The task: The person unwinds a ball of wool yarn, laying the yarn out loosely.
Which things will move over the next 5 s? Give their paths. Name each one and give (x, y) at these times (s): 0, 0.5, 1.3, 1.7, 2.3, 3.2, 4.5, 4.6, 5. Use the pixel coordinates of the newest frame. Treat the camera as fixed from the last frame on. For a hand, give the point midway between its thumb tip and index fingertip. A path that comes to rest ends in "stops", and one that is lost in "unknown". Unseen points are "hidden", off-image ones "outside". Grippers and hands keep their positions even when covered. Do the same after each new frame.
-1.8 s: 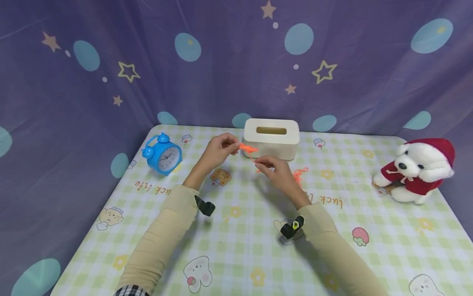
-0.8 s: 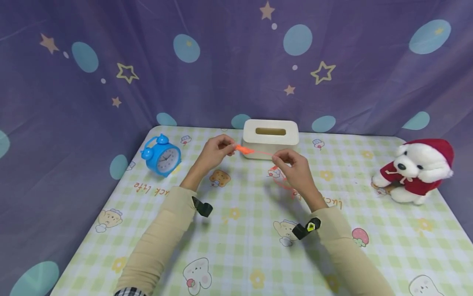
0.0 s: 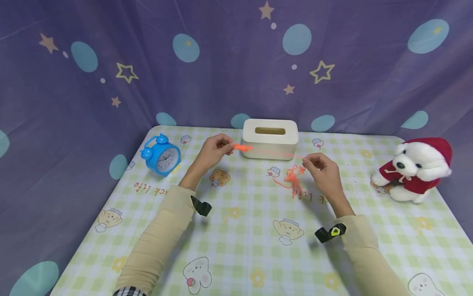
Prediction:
right hand: (298, 159) (314, 160) (340, 162) (350, 164) (340, 172) (319, 171) (250, 164) (254, 164) (279, 153)

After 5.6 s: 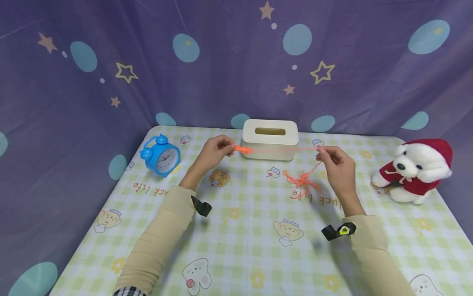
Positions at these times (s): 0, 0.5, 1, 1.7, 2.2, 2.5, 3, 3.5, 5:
right hand: (314, 149) (336, 152) (356, 155) (370, 157) (359, 164) (343, 173) (328, 178) (313, 169) (252, 178)

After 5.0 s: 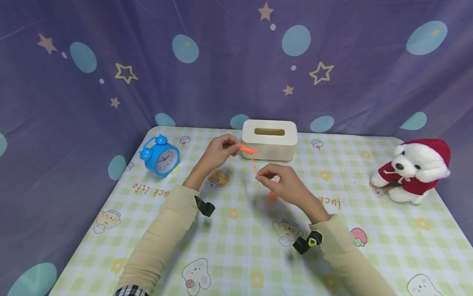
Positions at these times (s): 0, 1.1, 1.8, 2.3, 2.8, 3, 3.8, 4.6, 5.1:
right hand: (251, 178) (325, 156) (349, 156) (355, 160) (335, 171) (326, 175) (299, 166) (255, 163) (276, 154)

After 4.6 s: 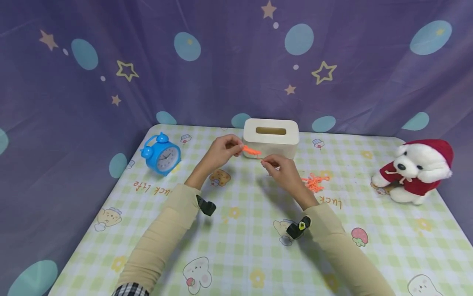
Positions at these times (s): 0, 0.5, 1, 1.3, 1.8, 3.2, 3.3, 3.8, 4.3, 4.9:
right hand: (257, 162) (278, 153) (301, 154) (314, 155) (329, 158) (351, 163) (351, 164) (352, 167) (354, 168) (336, 176)

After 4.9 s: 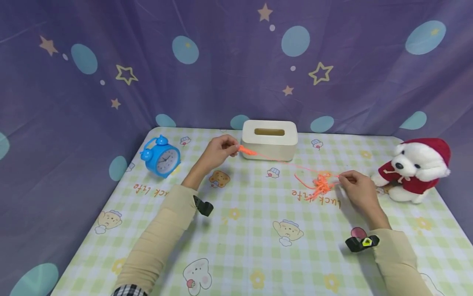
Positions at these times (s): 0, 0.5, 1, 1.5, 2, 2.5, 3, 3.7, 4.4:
right hand: (335, 176) (325, 170) (288, 161) (262, 168) (275, 171) (303, 167) (322, 165) (341, 166) (358, 169)

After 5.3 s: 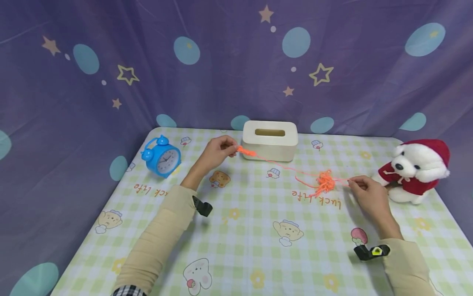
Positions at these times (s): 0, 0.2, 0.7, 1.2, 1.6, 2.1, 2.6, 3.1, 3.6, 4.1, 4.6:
right hand: (345, 180) (341, 180) (322, 169) (278, 160) (256, 163) (259, 176) (289, 167) (314, 162) (331, 162) (344, 165) (350, 168)

